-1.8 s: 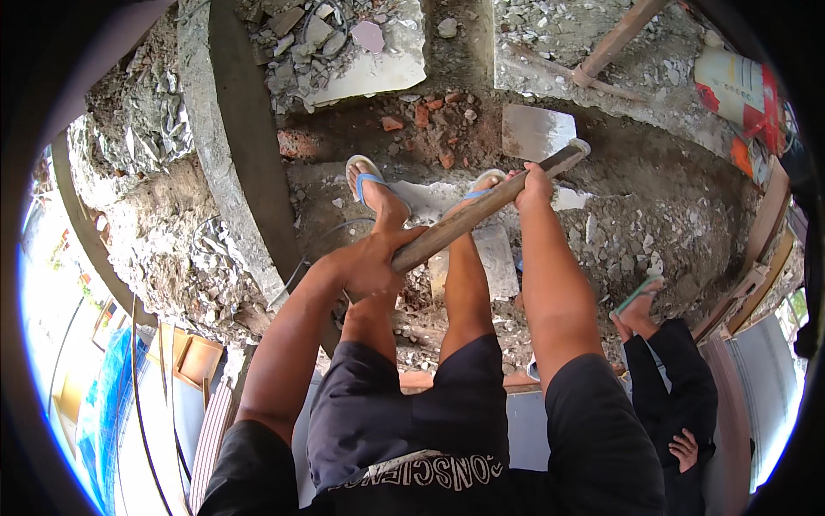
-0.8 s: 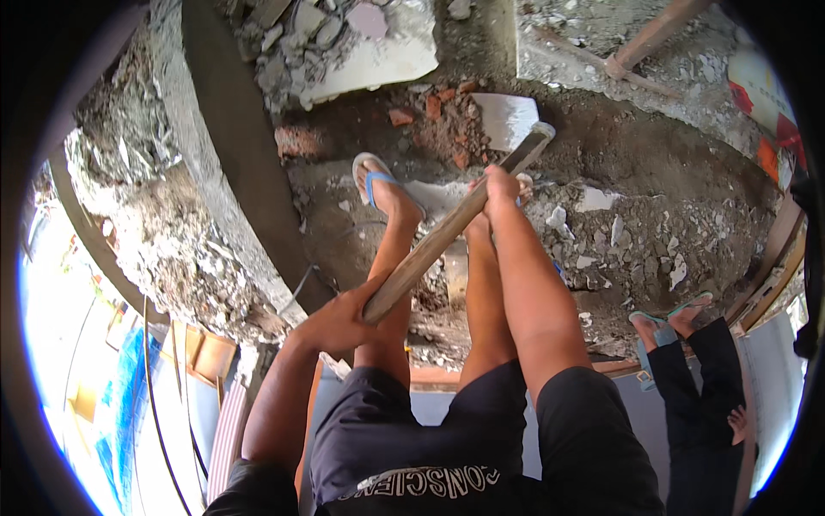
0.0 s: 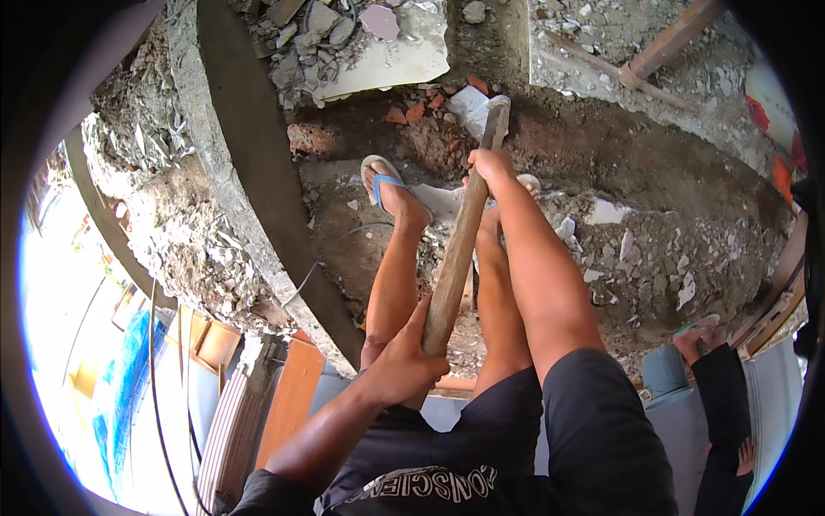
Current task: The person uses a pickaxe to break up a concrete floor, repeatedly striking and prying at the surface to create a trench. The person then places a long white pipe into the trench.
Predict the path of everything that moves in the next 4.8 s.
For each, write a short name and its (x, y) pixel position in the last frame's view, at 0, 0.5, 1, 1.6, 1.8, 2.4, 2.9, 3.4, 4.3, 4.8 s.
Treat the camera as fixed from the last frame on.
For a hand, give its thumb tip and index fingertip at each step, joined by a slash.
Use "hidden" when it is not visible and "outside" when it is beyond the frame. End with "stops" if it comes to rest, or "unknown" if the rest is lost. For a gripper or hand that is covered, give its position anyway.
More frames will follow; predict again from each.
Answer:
wooden-handled hoe: (470, 209) (523, 214) (563, 309) (393, 465) (356, 454) (490, 405) (384, 366) (378, 259) (429, 152) (428, 141)
left hand: (441, 359)/(424, 291) (507, 414)/(496, 312) outside outside outside outside (469, 479)/(467, 464) (473, 373)/(463, 366) (576, 189)/(569, 186) (632, 189)/(628, 189)
right hand: (471, 154)/(474, 159) (514, 157)/(514, 166) (567, 185)/(561, 191) (461, 201)/(471, 214) (380, 278)/(396, 276) (478, 445)/(490, 416) (365, 336)/(369, 317) (358, 221)/(362, 207) (395, 158)/(388, 138) (435, 160)/(424, 136)

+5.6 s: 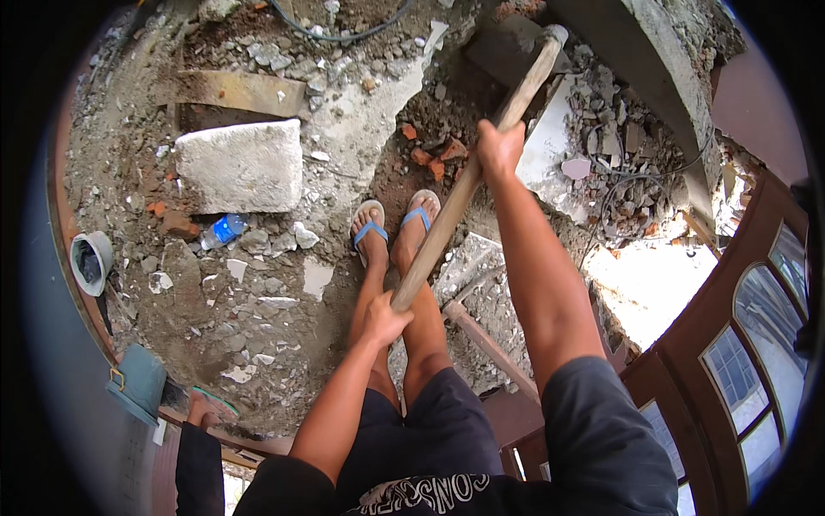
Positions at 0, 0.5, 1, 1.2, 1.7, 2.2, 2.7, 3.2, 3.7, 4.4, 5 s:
wooden-handled hoe: (477, 163) (465, 197) (473, 220) (467, 235) (478, 256) (538, 307) (187, 413) (437, 242) (440, 188) (432, 186) (441, 241)
left hand: (408, 318)/(399, 307) (428, 376)/(419, 366) (438, 402)/(422, 384) (444, 415)/(434, 389) (489, 433)/(468, 344) outside/(557, 503) outside (338, 421)/(327, 383) (351, 333)/(348, 315) (354, 357)/(344, 348) (373, 403)/(363, 392)
right hand: (478, 127)/(499, 130) (460, 153)/(479, 152) (467, 167)/(471, 174) (460, 178)/(463, 185) (461, 178)/(464, 180) (505, 178)/(505, 187) (178, 389)/(202, 363) (443, 200)/(465, 191) (455, 153)/(472, 156) (421, 175)/(446, 170) (434, 218)/(451, 210)

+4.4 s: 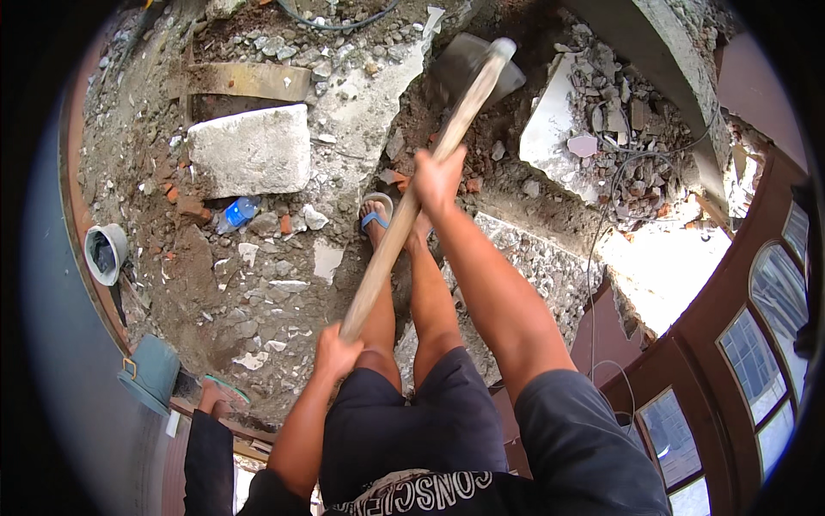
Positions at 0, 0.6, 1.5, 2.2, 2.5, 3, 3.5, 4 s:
wooden-handled hoe: (436, 161) (445, 214) (484, 170) (452, 205) (441, 230) (470, 271) (442, 295) (280, 346)
left hand: (360, 335)/(351, 326) (378, 382)/(368, 370) (420, 355)/(408, 338) (421, 369)/(411, 359) (436, 397)/(421, 392) (487, 419)/(462, 349) outside/(355, 427) outside
right hand: (424, 151)/(450, 147) (439, 192)/(456, 185) (475, 154)/(491, 146) (447, 168)/(461, 164) (438, 188)/(448, 187) (453, 198)/(452, 202) (458, 179)/(456, 184) (234, 411)/(255, 384)

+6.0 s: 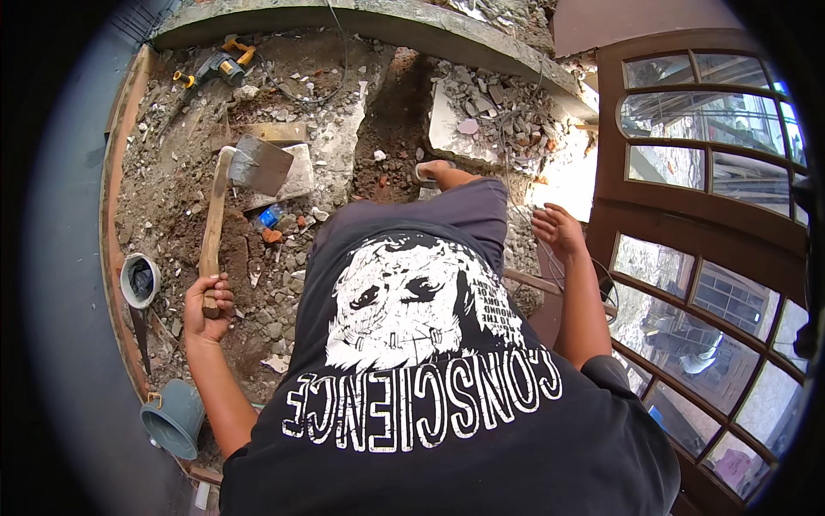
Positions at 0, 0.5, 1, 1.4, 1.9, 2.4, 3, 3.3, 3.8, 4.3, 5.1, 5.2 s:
wooden-handled hoe: (219, 200) (218, 184) (219, 189) (219, 199) (225, 208) (252, 182) (407, 151) (404, 138) (400, 163) (400, 179) stops
left hand: (212, 272)/(221, 272) (204, 255)/(214, 255) (212, 253)/(221, 252) (224, 263)/(232, 259) (241, 260)/(249, 252) (273, 294)/(270, 287) (394, 285)/(373, 262) (412, 239)/(391, 224) (405, 257)/(390, 242) (417, 266)/(400, 251) stops
right hand: (552, 214)/(548, 209) (540, 226)/(537, 222) (513, 215)/(511, 212) (505, 208)/(502, 205) (494, 206)/(491, 200) (368, 189)/(365, 184) (388, 169)/(391, 173) (395, 144)/(398, 145) (394, 166)/(400, 163) (393, 180)/(398, 180) (389, 186)/(392, 187) (390, 185)/(392, 187)

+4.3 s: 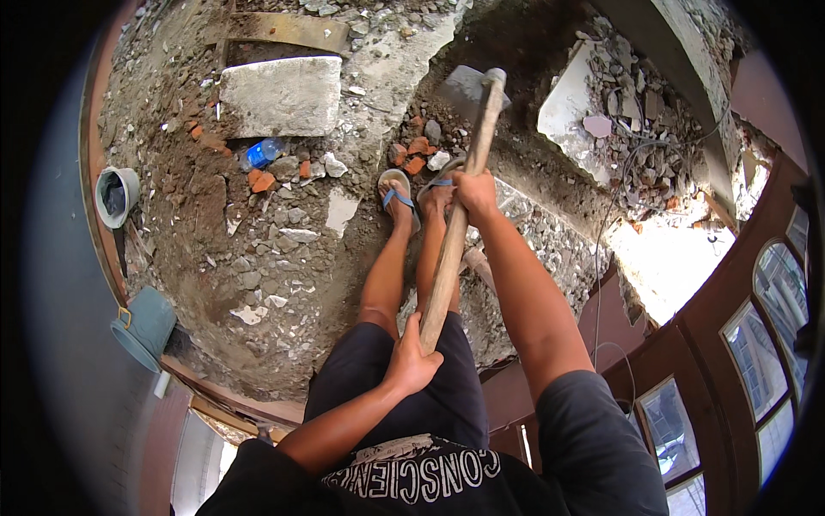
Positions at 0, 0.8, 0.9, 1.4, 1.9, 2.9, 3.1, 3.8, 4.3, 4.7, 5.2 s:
wooden-handled hoe: (467, 184) (460, 192) (458, 193) (462, 201) (468, 210) (465, 211) (494, 199) (213, 358) (326, 278) (469, 164) (461, 183)
left hand: (431, 348)/(418, 309) (429, 366)/(413, 325) (433, 363)/(417, 323) (454, 337)/(450, 298) (467, 328)/(461, 285) (484, 325)/(476, 286) (531, 314)/(523, 275) (190, 512)/(172, 455) (270, 453)/(256, 421) (395, 299)/(387, 270) (401, 320)/(394, 302)
right hand: (456, 173)/(464, 172) (445, 184)/(449, 187) (447, 182)/(450, 185) (453, 167)/(473, 164) (460, 168)/(464, 170) (449, 163)/(453, 166) (470, 149)/(475, 154) (224, 295)/(262, 268) (299, 301)/(330, 269) (471, 144)/(489, 139) (458, 166)/(474, 163)

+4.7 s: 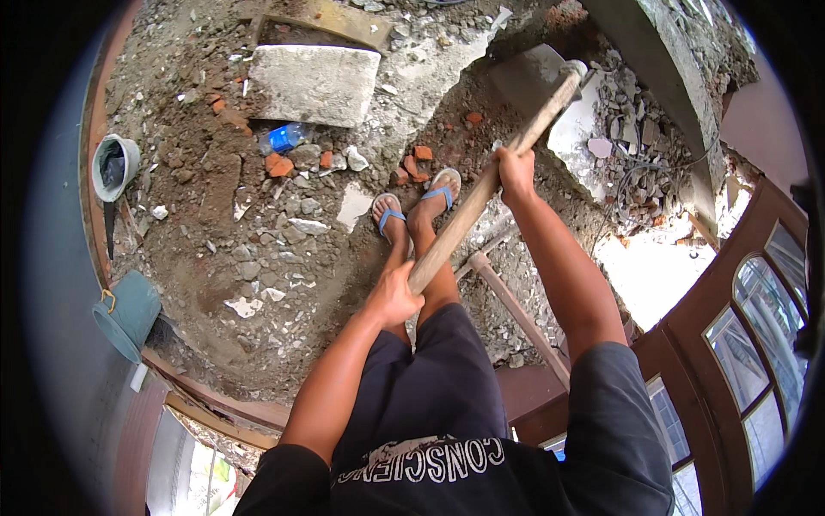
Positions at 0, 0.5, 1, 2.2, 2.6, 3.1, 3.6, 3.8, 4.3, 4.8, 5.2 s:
wooden-handled hoe: (496, 170) (483, 188) (451, 215) (434, 246) (461, 238) (427, 323) (268, 344) (379, 288) (480, 199) (476, 219) (450, 232)
left hand: (420, 291)/(411, 263) (421, 313)/(413, 295) (404, 347)/(392, 319) (422, 369)/(409, 326) (473, 370)/(459, 304) (339, 486)/(352, 421) (243, 498)/(233, 482) (298, 433)/(289, 411) (407, 313)/(404, 298) (424, 345)/(417, 329) (420, 362)/(410, 347)
right hand: (495, 153)/(510, 150) (477, 172)/(491, 171) (446, 191)/(458, 193) (429, 207)/(438, 212) (457, 194)/(458, 197) (460, 218)/(460, 216) (232, 405)/(259, 371) (347, 306)/(379, 280) (469, 194)/(489, 185) (472, 204)/(481, 202) (447, 204)/(455, 208)

